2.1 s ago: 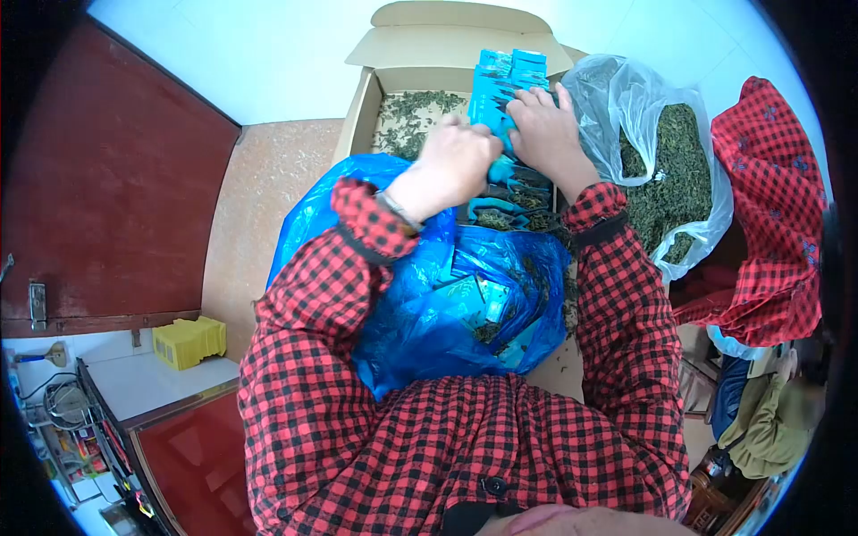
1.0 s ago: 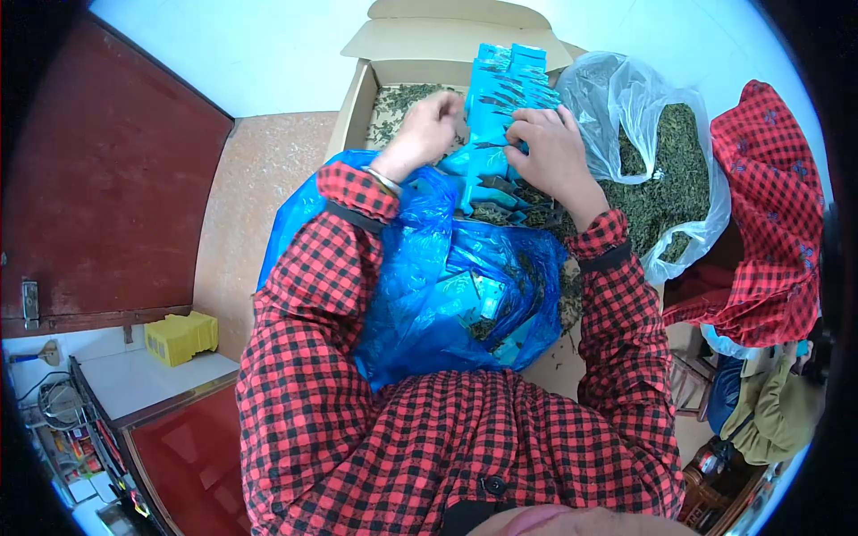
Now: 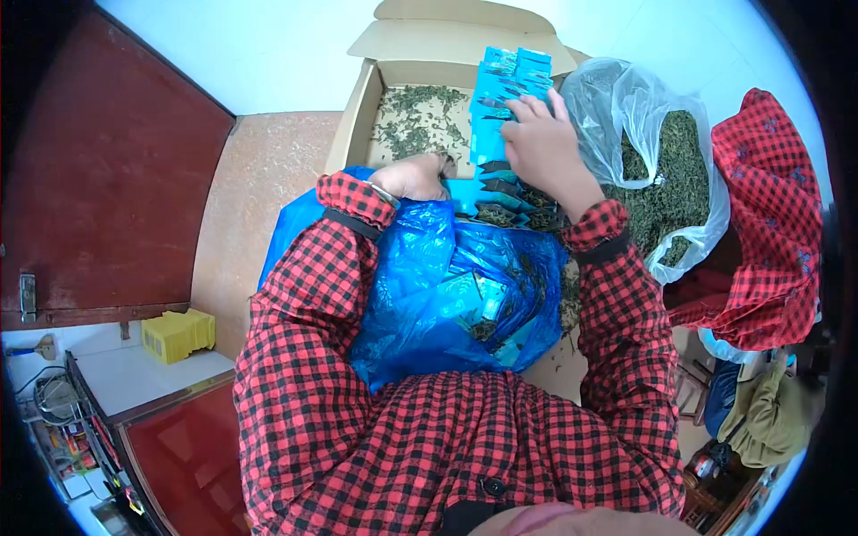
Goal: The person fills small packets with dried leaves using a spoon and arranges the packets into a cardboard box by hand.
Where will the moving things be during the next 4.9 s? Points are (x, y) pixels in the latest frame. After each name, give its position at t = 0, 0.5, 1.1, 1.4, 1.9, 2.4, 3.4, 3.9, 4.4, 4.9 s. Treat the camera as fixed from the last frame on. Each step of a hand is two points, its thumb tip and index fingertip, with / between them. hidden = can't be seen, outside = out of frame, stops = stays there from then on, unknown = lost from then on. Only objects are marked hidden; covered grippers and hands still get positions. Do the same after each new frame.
row of filled teal packets: (493, 137) (494, 151) (490, 143) (497, 143) (498, 139) (494, 139) (497, 140) (488, 156) (497, 150) (505, 146)
left hand: (447, 193)/(449, 177) (498, 146)/(497, 137) (459, 75)/(478, 94) (464, 84)/(494, 98) (464, 85)/(479, 88) (464, 76)/(464, 78) (486, 66)/(494, 68) (488, 72)/(498, 79) (493, 73)/(499, 79) (485, 75)/(494, 82)
right hand: (516, 137)/(515, 132) (511, 143)/(500, 118) (518, 131)/(514, 120) (526, 131)/(519, 117) (516, 153)/(510, 145) (521, 108)/(516, 100) (526, 113)/(518, 103) (477, 129)/(478, 117) (528, 97)/(532, 94) (526, 98)/(523, 84)

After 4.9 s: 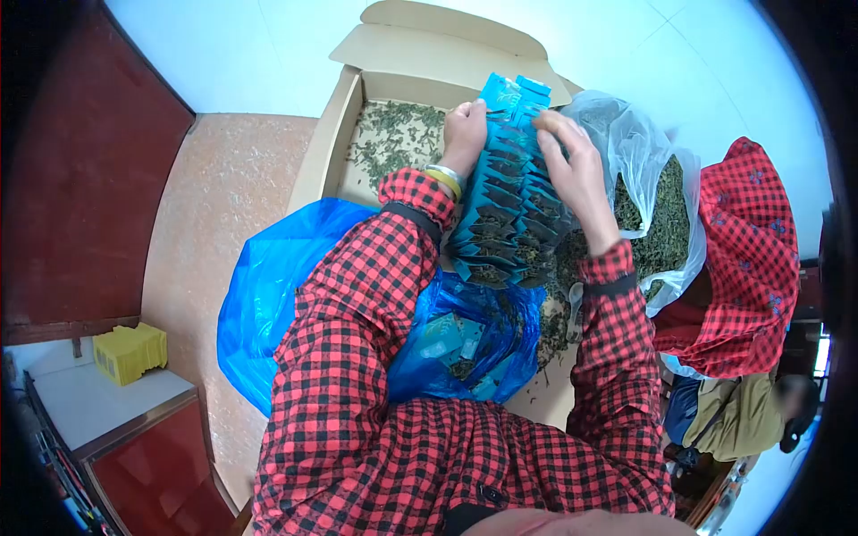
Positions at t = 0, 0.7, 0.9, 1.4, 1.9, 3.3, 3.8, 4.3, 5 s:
row of filled teal packets: (499, 184) (497, 188) (497, 183) (494, 147) (501, 142) (505, 165) stops
teal leaf packet: hidden hidden hidden hidden hidden (415, 239) (402, 225) (409, 218) (434, 232)
left hand: (479, 100)/(487, 108) (472, 88)/(486, 103) (478, 85)/(485, 103) (474, 71)/(495, 84) (495, 73)/(510, 93) (407, 243)/(398, 230) (380, 229)/(374, 198) (385, 226)/(378, 201) (443, 230)/(445, 206)
right hand: (535, 139)/(533, 123) (508, 131)/(497, 95) (493, 285)/(469, 253) (498, 207)/(474, 170) (501, 208)/(480, 167) (478, 343)/(471, 332) (489, 328)/(486, 312) (480, 312)/(473, 292) (511, 285)/(516, 249)

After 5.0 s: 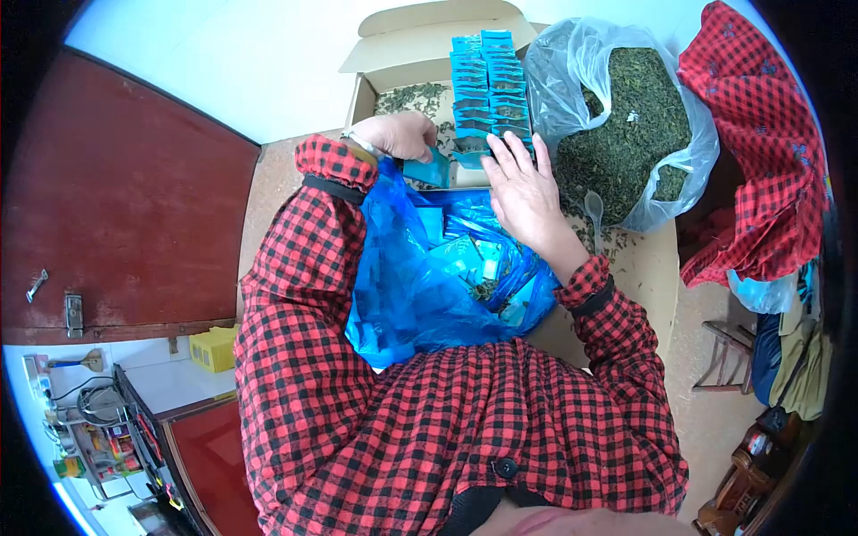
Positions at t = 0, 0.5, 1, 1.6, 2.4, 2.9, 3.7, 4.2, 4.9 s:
teal leaf packet: (428, 167) (434, 172) (480, 169) (470, 162) (476, 166) stops
teal packet: hidden hidden hidden hidden hidden (483, 256) (574, 232) (575, 242) (575, 241)
left hand: (427, 161)/(432, 146) (415, 157)/(422, 153) (475, 159)/(479, 151) (484, 167)/(459, 121) (459, 164)/(433, 119) (449, 194)/(416, 138) (574, 252)/(569, 203) (575, 262)/(579, 213) (578, 258)/(578, 206)

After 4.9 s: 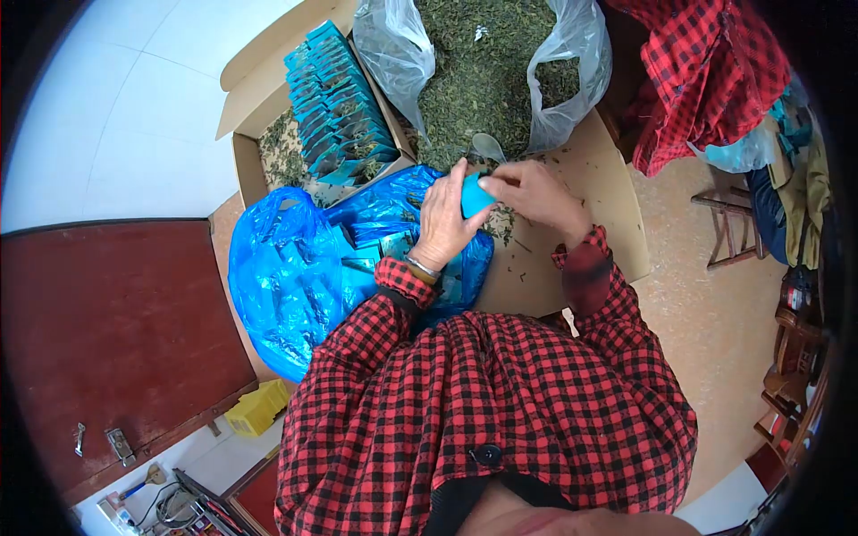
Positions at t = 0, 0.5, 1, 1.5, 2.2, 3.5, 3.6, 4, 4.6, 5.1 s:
teal packet: (476, 194) (461, 151) (454, 147) (456, 147) stops
clear plastic spoon: (489, 149) (498, 159) (483, 145) (492, 102) (493, 120) (493, 133) (497, 155) (500, 97) (500, 138) (496, 113)
left hand: (491, 209)/(460, 157) (485, 165)/(438, 125) (474, 158)/(432, 127) stops
right hand: (488, 191)/(502, 194) (508, 161)/(510, 145) (492, 164)/(492, 148) (510, 113)/(507, 109) (513, 140)/(510, 130) (516, 142)/(512, 138) (519, 152)/(512, 153) (521, 103)/(520, 100) (523, 151)/(520, 150) (502, 103)/(506, 103)

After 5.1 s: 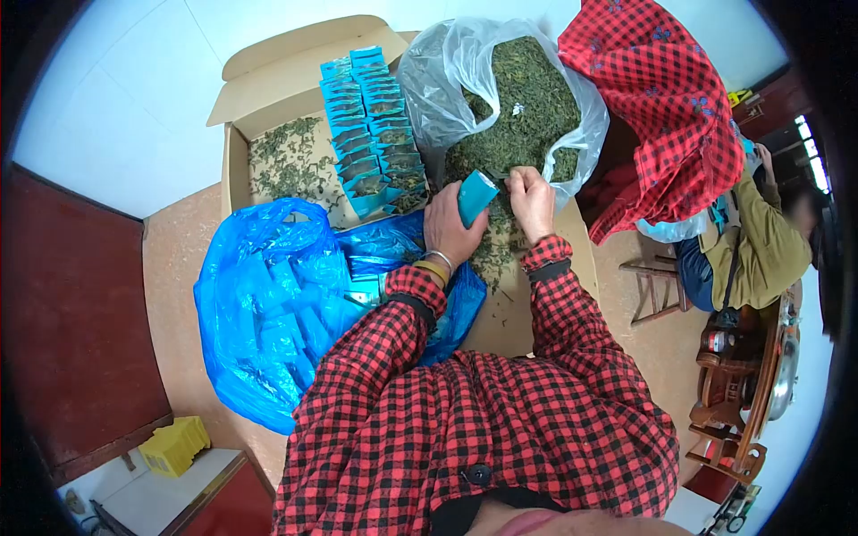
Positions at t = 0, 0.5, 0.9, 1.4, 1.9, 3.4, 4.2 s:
clear plastic spoon: (504, 178) (503, 181) (496, 205) (509, 172) (495, 205) (500, 170) (495, 189)
right hand: (514, 172)/(515, 172) (529, 202)/(526, 193) (506, 203)/(500, 205) (536, 186)/(533, 181) (509, 199)/(505, 198) (516, 166)/(516, 168) (520, 207)/(512, 198)

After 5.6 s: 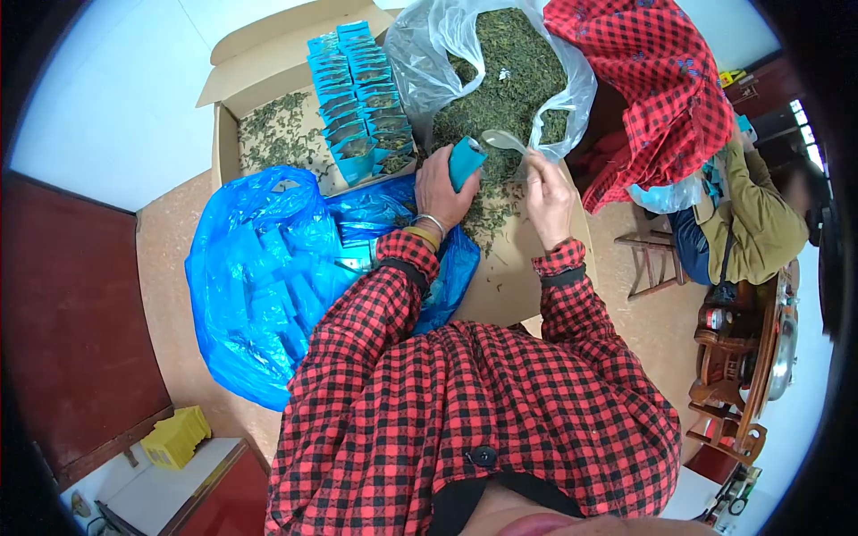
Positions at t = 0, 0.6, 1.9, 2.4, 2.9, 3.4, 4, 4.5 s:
teal packet: (465, 162) (474, 167) (345, 173) (360, 163) (354, 176) stops
clear plastic spoon: (507, 142) hidden (476, 165) stops
left hand: (474, 173)/(449, 147) (474, 178)/(454, 142) (358, 197)/(354, 179) (349, 182)/(339, 170) (340, 197)/(327, 177) (338, 218)/(325, 199) (403, 293)/(393, 253) (408, 273)/(393, 254)
right hand: (525, 170)/(523, 157) (466, 190)/(464, 163) (432, 219)/(426, 181) (439, 238)/(431, 210) (423, 237)/(414, 213) (402, 282)/(383, 246) (422, 266)/(419, 250) (435, 245)/(424, 237)

